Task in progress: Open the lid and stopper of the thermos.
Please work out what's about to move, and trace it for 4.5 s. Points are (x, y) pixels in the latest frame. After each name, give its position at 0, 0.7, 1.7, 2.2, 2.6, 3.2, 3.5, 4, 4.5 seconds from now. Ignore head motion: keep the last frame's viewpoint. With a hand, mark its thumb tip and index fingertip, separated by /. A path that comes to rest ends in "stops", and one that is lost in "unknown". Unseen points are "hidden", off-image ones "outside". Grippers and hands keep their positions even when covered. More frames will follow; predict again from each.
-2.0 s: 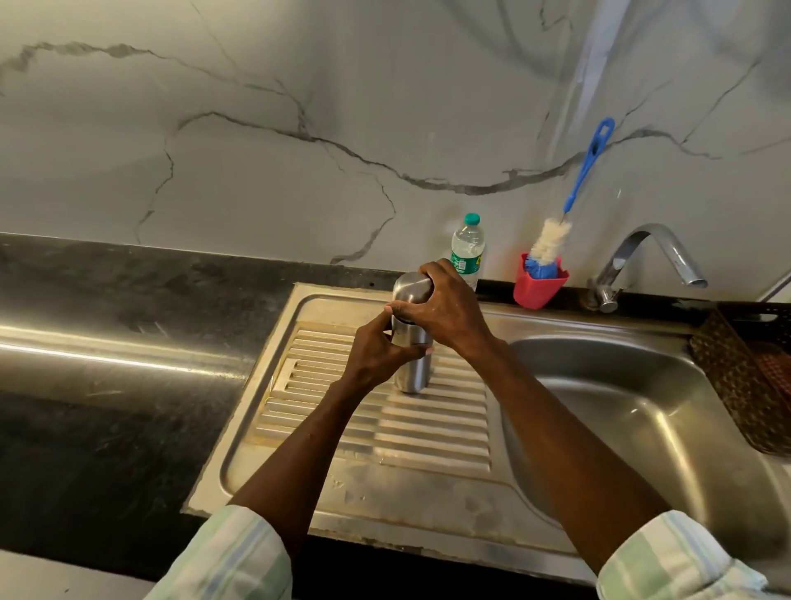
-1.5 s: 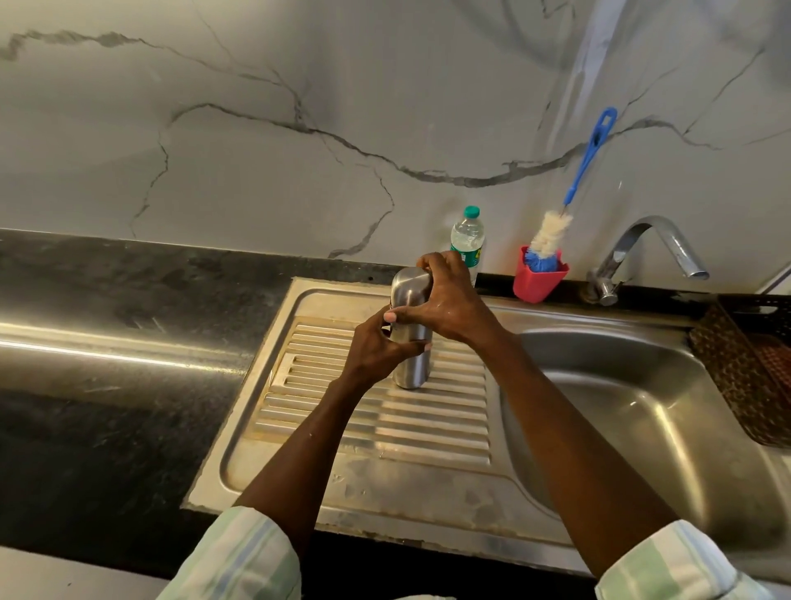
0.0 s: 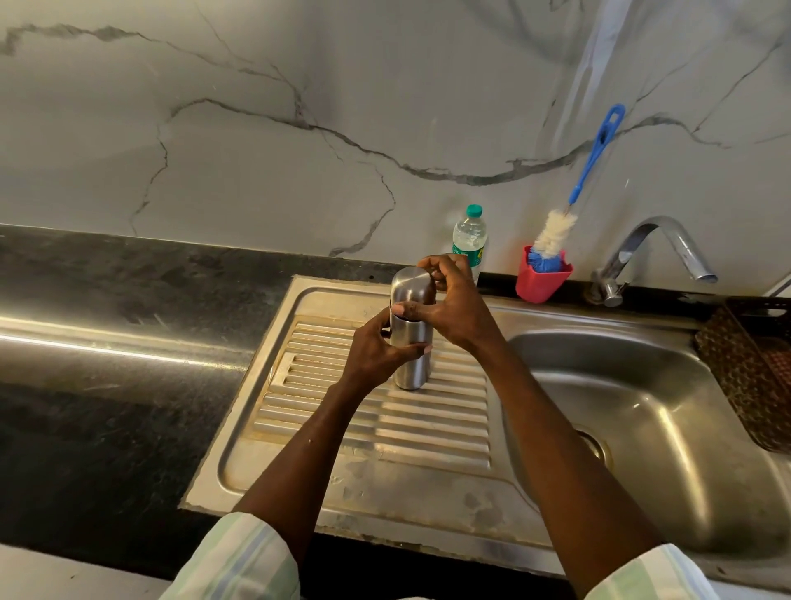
steel thermos lid: (412, 289) (412, 290) (412, 292) (409, 290) (415, 279) (429, 420) (422, 451) (422, 460) (423, 458)
right hand: (394, 306)/(417, 264) (409, 306)/(417, 263) (409, 309)/(383, 263) (400, 319)/(398, 245) (399, 298)/(415, 250) (416, 443)/(420, 394) (416, 475)/(412, 432) (417, 458)/(415, 414) (395, 290)/(433, 271)

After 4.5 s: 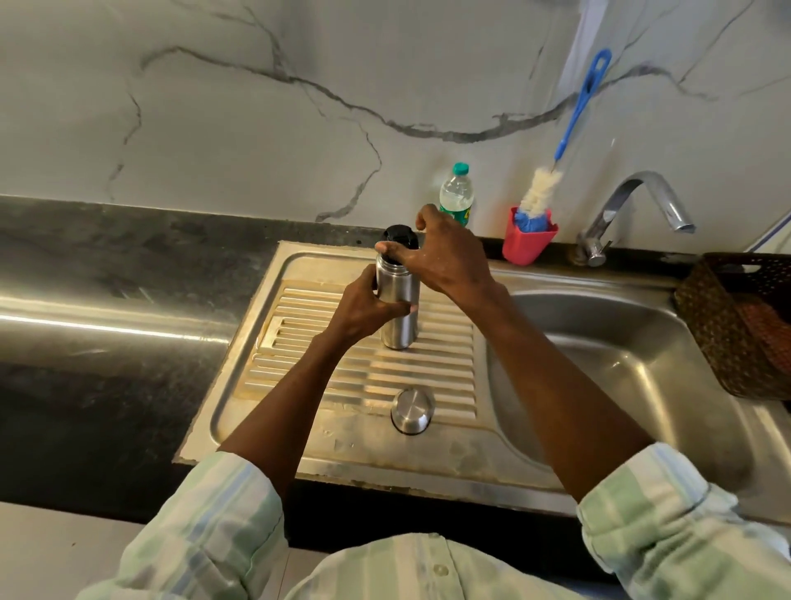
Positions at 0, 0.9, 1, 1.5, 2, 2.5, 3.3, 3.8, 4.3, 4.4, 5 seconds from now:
right hand: (380, 242)/(419, 224) (380, 268)/(377, 230) (374, 256)/(399, 230) (380, 263)/(380, 224) (402, 271)/(372, 230) (400, 267)/(375, 225) (380, 260)/(389, 223) (376, 258)/(386, 215) (375, 259)/(392, 223) (384, 262)/(384, 226) (402, 262)/(375, 224)

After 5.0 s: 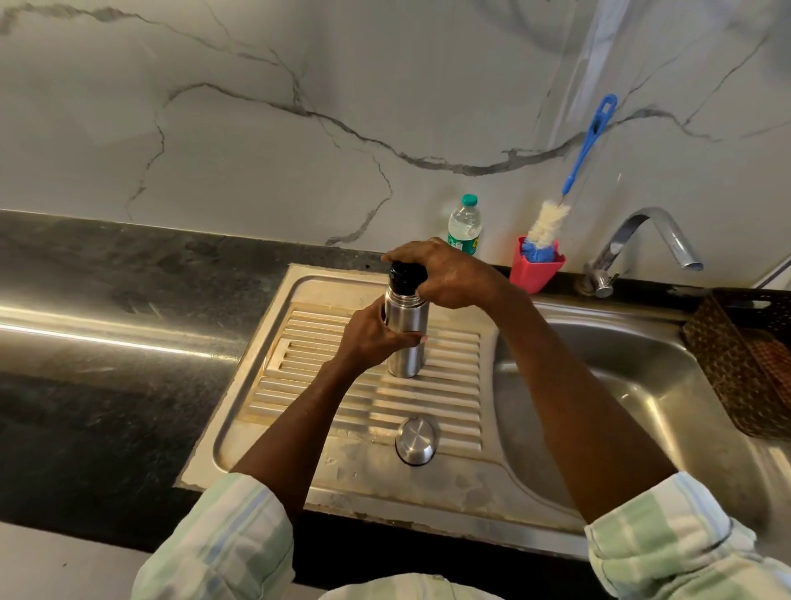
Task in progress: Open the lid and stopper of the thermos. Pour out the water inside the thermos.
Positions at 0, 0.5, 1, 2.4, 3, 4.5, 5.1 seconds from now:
steel thermos body: (405, 334) (405, 333) (406, 332) (407, 320) (407, 320) (658, 394) (664, 439)
black thermos stopper: (408, 276) (408, 276) (409, 275) (439, 380) (434, 395) stops
left hand: (424, 336)/(404, 302) (423, 336)/(403, 302) (422, 334)/(403, 302) (424, 338)/(401, 304) (431, 338)/(400, 298) (631, 440)/(613, 403) (543, 421)/(542, 410)
right hand: (411, 292)/(386, 254) (418, 294)/(387, 258) (411, 296)/(387, 253) (427, 402)/(432, 375) (432, 405)/(438, 362) (654, 444)/(678, 403) (665, 461)/(660, 417)

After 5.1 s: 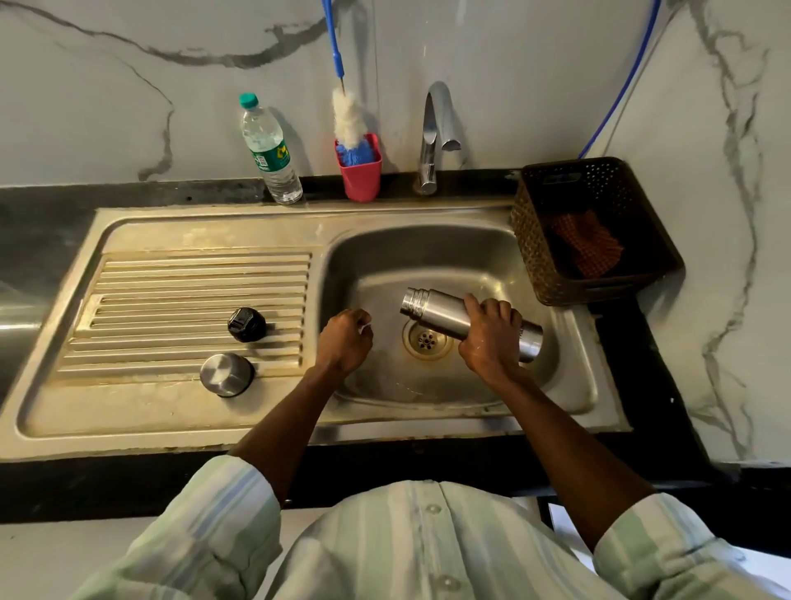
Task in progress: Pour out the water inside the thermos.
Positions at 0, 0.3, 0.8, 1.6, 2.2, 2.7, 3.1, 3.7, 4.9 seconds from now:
steel thermos body: (471, 323) (469, 322) (464, 330) (467, 324) (466, 313) (457, 300) (457, 300) (459, 299) (323, 268)
left hand: (366, 328)/(369, 317) (359, 328)/(364, 320) (364, 332)/(366, 325) (364, 332)/(366, 330) (364, 332)/(366, 329) (364, 331)/(366, 329) (363, 330)/(366, 327) (364, 330)/(365, 329) (232, 301)/(231, 289)
right hand: (471, 342)/(468, 304) (471, 344)/(467, 308) (466, 349)/(459, 312) (469, 350)/(464, 313) (469, 333)/(466, 303) (454, 325)/(450, 292) (454, 326)/(448, 293) (453, 327)/(449, 292) (317, 246)/(303, 282)

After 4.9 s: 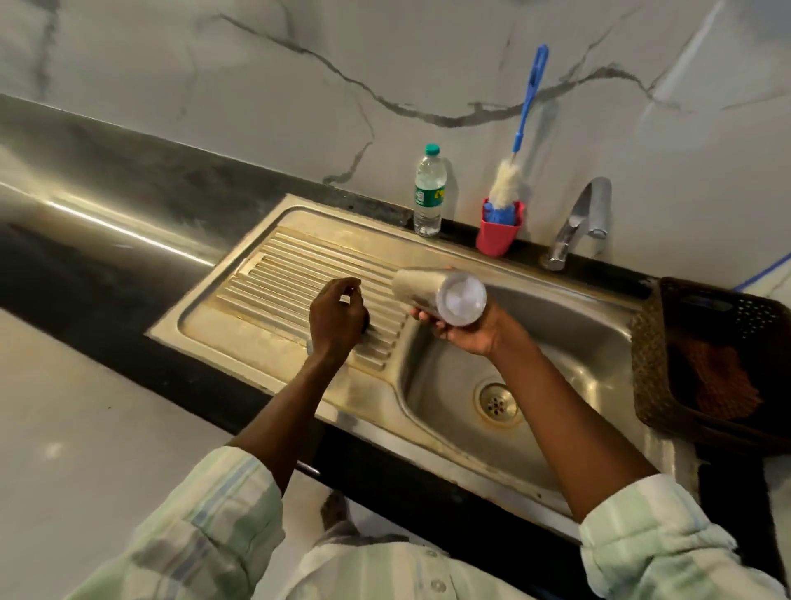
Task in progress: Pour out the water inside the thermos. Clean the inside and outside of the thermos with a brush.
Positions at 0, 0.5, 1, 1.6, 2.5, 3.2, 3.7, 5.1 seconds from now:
steel thermos body: (438, 293) (327, 234) (310, 222) stops
blue and white bottle brush: (514, 157) (514, 157) (514, 157) (514, 157) (514, 157) (512, 153) (528, 150) (481, 290)
left hand: (356, 292)/(358, 282) (279, 256)/(284, 250) (309, 255)/(303, 221) (308, 261)/(302, 224) (420, 261)/(419, 251) (495, 246)/(462, 203) (504, 237)/(490, 200) (355, 264)/(358, 256)
right hand: (441, 274)/(416, 299) (328, 222)/(318, 245) (318, 212)/(312, 242) (333, 226)/(335, 239) (475, 271)/(467, 271) (489, 201)/(519, 180) (506, 184)/(523, 177) (464, 248)/(451, 257)

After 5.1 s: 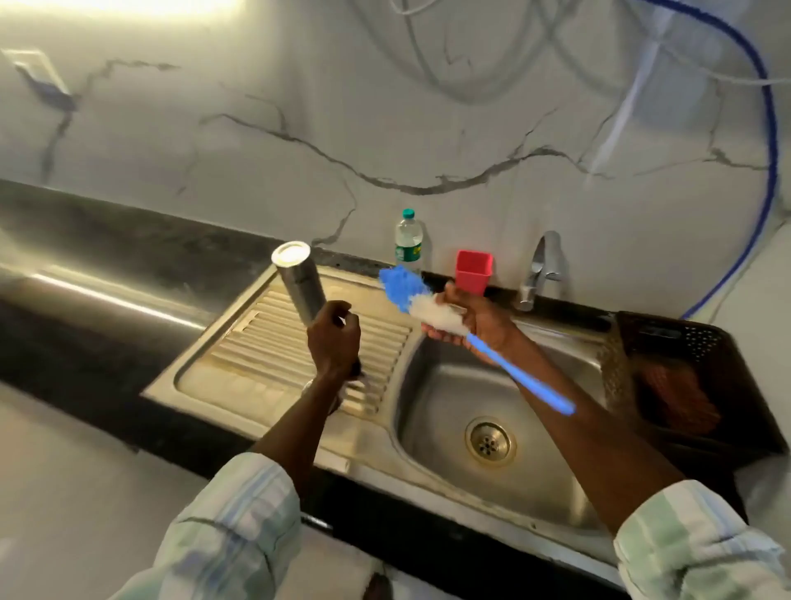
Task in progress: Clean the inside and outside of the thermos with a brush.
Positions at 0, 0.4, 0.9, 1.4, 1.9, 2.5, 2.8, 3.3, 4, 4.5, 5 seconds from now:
steel thermos body: (302, 281) (302, 281) (303, 284) (329, 253) (405, 264) (446, 277) (464, 293) (422, 291) (422, 311) (432, 305) (449, 307)
blue and white bottle brush: (462, 332) (406, 362) (383, 333) (409, 330) (519, 378) (565, 419) (536, 391) (495, 383) (468, 364) (471, 360) (479, 367)
left hand: (349, 317)/(351, 309) (306, 338)/(282, 328) (325, 308)/(293, 284) (343, 256)/(328, 252) (403, 244)/(412, 259) (464, 266)/(457, 283) (483, 286)/(469, 300) (437, 280)/(429, 296) (428, 294)/(432, 312) (451, 292)/(450, 313) (477, 307)/(462, 320)
right hand: (444, 296)/(433, 304) (396, 366)/(400, 347) (373, 338)/(378, 317) (407, 321)/(414, 298) (503, 366)/(509, 344) (549, 404)/(545, 382) (520, 378)/(535, 370) (492, 388)/(495, 387) (482, 385)/(491, 390) (478, 384)/(480, 385) (481, 375)/(484, 381)

